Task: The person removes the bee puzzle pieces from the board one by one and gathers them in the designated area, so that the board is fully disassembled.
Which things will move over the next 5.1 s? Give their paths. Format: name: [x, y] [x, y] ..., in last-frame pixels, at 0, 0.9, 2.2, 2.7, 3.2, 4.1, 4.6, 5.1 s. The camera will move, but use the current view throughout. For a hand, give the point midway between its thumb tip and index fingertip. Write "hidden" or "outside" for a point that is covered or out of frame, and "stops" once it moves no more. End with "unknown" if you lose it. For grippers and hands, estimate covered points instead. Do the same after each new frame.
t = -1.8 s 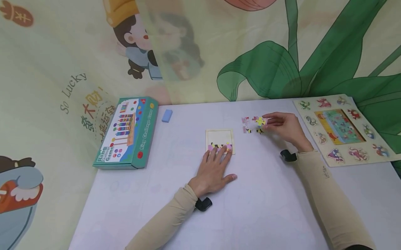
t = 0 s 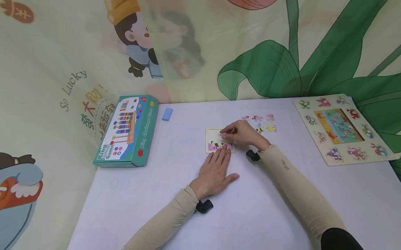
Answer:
pink corner puzzle piece with dark mark: [212, 147] [212, 145] [248, 140] [248, 142] [246, 142] hidden hidden [248, 142]
pink puzzle piece with bee stripes: [219, 145] [219, 145] [219, 145] [219, 145] [219, 145] [219, 147] [223, 138] [252, 131]
right hand: [222, 136] [210, 144] [248, 140] [249, 143] [243, 140] [220, 146] [223, 141] [252, 132]

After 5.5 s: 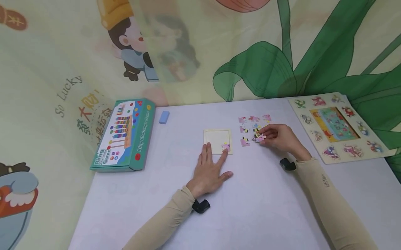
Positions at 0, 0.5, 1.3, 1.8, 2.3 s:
right hand: [260, 138] [258, 140] [224, 146] stops

